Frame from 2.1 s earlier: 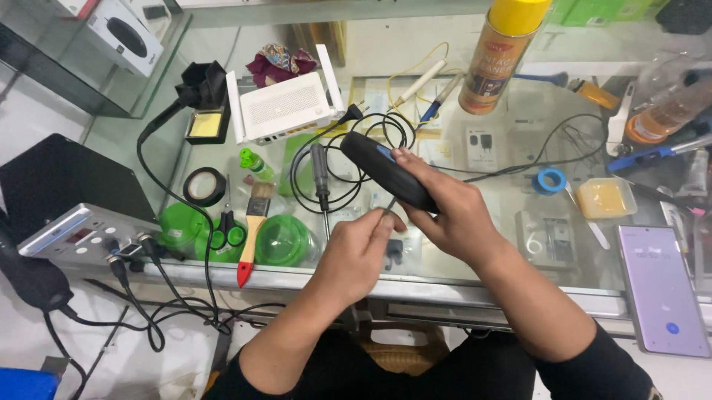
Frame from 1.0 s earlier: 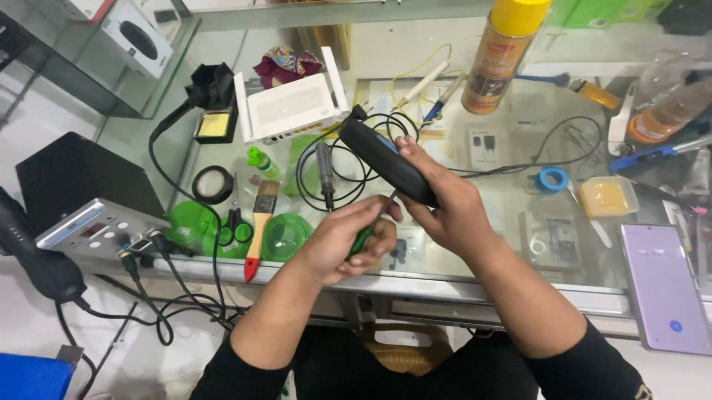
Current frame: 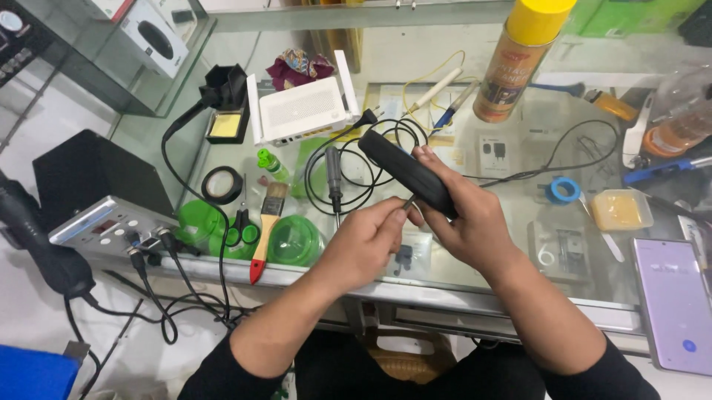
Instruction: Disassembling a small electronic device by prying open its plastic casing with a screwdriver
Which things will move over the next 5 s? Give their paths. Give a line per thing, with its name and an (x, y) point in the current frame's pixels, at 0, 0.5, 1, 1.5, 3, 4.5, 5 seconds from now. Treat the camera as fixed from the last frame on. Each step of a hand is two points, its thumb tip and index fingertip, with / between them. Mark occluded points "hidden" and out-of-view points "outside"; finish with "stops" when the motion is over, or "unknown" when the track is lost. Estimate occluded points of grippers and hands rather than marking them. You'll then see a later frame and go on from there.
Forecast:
black plastic device with handle and cord: (406, 172) (442, 153) (433, 132) (450, 185) (439, 194) (434, 179) (440, 178)
green-handled screwdriver: (398, 211) (396, 186) (344, 157) hidden hidden (397, 239) (417, 207)
left hand: (399, 211)/(418, 222) (396, 196)/(401, 181) (380, 150)/(369, 122) (410, 193)/(413, 152) (408, 194)/(397, 149) (400, 217)/(425, 227) (405, 213)/(421, 193)
right hand: (419, 199)/(420, 161) (468, 171)/(491, 138) (487, 160)/(496, 138) (464, 214)/(475, 164) (452, 209)/(457, 172) (430, 201)/(445, 168) (439, 197)/(447, 158)

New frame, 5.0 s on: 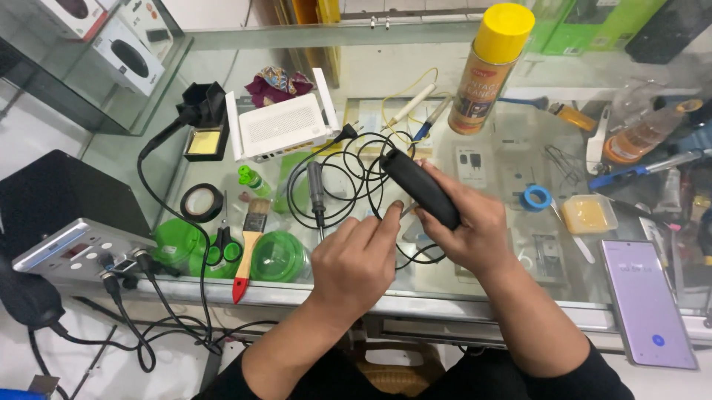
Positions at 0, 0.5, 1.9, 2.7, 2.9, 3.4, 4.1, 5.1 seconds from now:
black plastic device with handle and cord: (419, 188) (415, 196) (416, 188) (444, 156) (439, 154) (401, 188) (422, 205) (371, 209)
green-handled screwdriver: (399, 217) (391, 227) (383, 242) (362, 202) (362, 187) (336, 179) (337, 196) hidden
left hand: (388, 223)/(402, 203) (390, 228)/(409, 229) (388, 225)/(412, 228) (382, 195)/(370, 208) (396, 189)/(375, 168) (377, 205)/(370, 168) (386, 221)/(384, 187) (326, 223)/(319, 187)
right hand: (420, 207)/(425, 169) (413, 212)/(417, 175) (413, 208)/(421, 168) (517, 162)/(512, 131) (518, 155)/(502, 128) (433, 196)/(443, 146) (484, 180)/(472, 181) (452, 178)/(434, 154)

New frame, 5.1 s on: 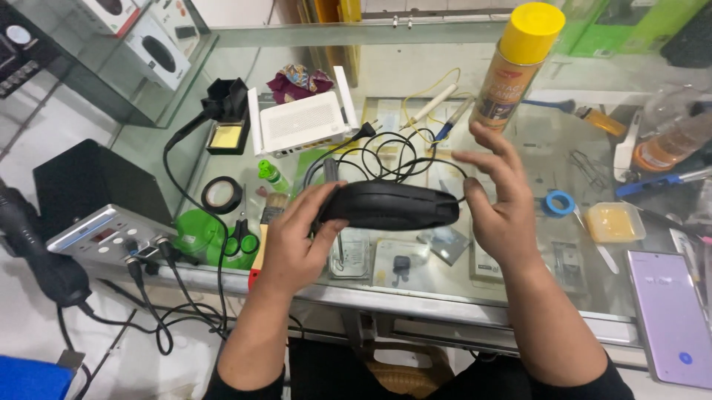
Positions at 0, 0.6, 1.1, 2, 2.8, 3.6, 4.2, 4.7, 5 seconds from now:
black plastic device with handle and cord: (389, 207) (386, 203) (415, 185) (412, 179) (419, 182) (409, 183) stops
green-handled screwdriver: hidden (355, 193) (389, 213) (390, 225) (383, 222) (386, 222) (375, 238) (390, 210) (380, 238)
left hand: (344, 218)/(339, 182) (356, 209)/(371, 176) (384, 236)/(392, 209) (387, 228)/(410, 215) (381, 231)/(396, 222) (387, 224)/(407, 213) (378, 223)/(392, 229) (370, 220)/(389, 198) (388, 241)/(409, 235)
right hand: (472, 180)/(456, 154) (400, 224)/(399, 182) (439, 187)/(444, 165) (417, 204)/(423, 159) (420, 209)/(428, 169) (414, 206)/(412, 165) (413, 204)/(417, 164) (412, 202)/(415, 161) (418, 203)/(423, 164)

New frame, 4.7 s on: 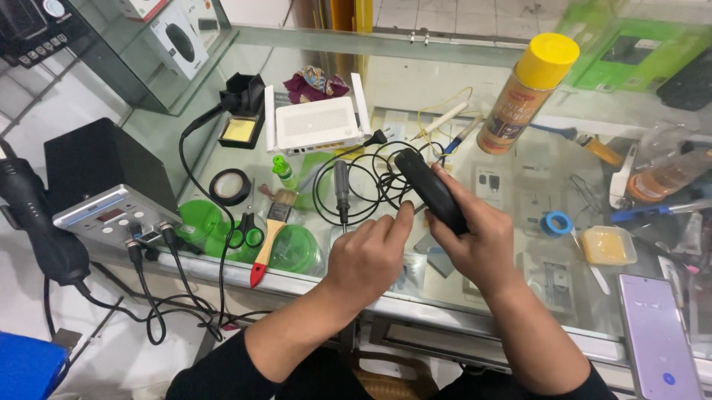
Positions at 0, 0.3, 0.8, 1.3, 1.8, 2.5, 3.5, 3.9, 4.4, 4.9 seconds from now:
black plastic device with handle and cord: (431, 191) (433, 193) (439, 189) (448, 180) (434, 185) (450, 180) (455, 169) (443, 176) (446, 189) (444, 192)
green-handled screwdriver: (408, 217) (398, 243) (420, 219) (410, 214) (408, 224) (435, 197) hidden hidden hidden hidden
left hand: (388, 225)/(409, 205) (407, 246)/(426, 242) (414, 231)/(431, 217) (425, 215)/(428, 199) (404, 227)/(428, 226) (410, 190)/(436, 179) (445, 194)/(431, 144) (419, 168)/(411, 142) stops
right hand: (431, 210)/(440, 171) (437, 212)/(447, 175) (443, 210)/(451, 172) (446, 198)/(464, 163) (434, 211)/(447, 171) (443, 198)/(470, 159) (504, 169)/(503, 136) (494, 173)/(497, 148) (506, 167)/(509, 142) (495, 169)/(498, 151)

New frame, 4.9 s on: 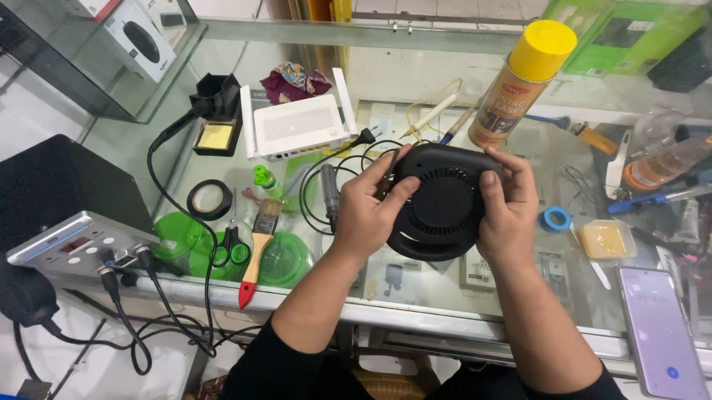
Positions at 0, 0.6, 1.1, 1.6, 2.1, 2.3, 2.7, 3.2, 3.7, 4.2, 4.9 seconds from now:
black plastic device with handle and cord: (441, 200) (447, 215) (422, 218) (427, 244) (409, 229) (413, 209) (413, 202) (404, 208) (405, 206) (399, 207) (402, 203)
green-handled screwdriver: hidden hidden (358, 254) (330, 275) (313, 240) (311, 230) (411, 252) (396, 259) (401, 239) (386, 253) (378, 260)
left hand: (415, 181)/(406, 150) (445, 218)/(441, 167) (376, 243)/(361, 231) (387, 276)/(368, 235) (358, 233)/(349, 199) (346, 224)/(316, 199) (407, 265)/(419, 238) (391, 264)/(419, 255) (392, 262)/(404, 229) (384, 252)/(407, 249) (387, 240)/(408, 254)
right hand: (493, 172)/(494, 152) (448, 225)/(454, 175) (446, 224)/(453, 185) (489, 259)/(480, 213) (464, 235)/(461, 182) (441, 224)/(447, 180) (438, 226)/(459, 171) (419, 234)/(420, 193) (416, 227)/(416, 188) (410, 229)/(411, 193) (410, 227)/(414, 187)

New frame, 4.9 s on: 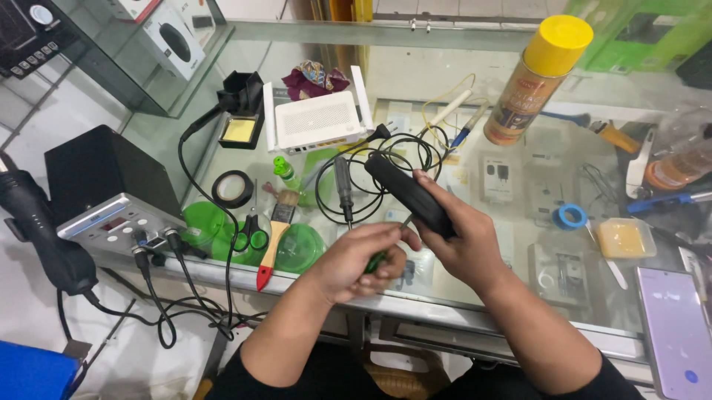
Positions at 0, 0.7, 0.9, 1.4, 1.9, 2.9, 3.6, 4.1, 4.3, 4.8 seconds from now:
black plastic device with handle and cord: (411, 196) (425, 191) (438, 183) (484, 159) (505, 146) (453, 139) (444, 154) stops
green-handled screwdriver: (386, 249) (420, 213) (437, 195) (423, 223) stops
left hand: (395, 231)/(416, 245) (394, 220)/(410, 194) (412, 193)/(434, 174) (412, 240)/(422, 217) (415, 200)/(421, 184) (477, 213)/(419, 111) (466, 224)/(443, 119) (463, 222)/(439, 121) (460, 221)/(437, 120) (463, 216)/(437, 118)
right hand: (418, 219)/(421, 180) (429, 212)/(438, 167) (438, 199)/(463, 158) (529, 165)/(542, 143) (577, 166)/(562, 141) (451, 202)/(493, 156) (485, 205)/(484, 171) (484, 206)/(484, 164) (481, 204)/(482, 161) (475, 199)/(473, 162)

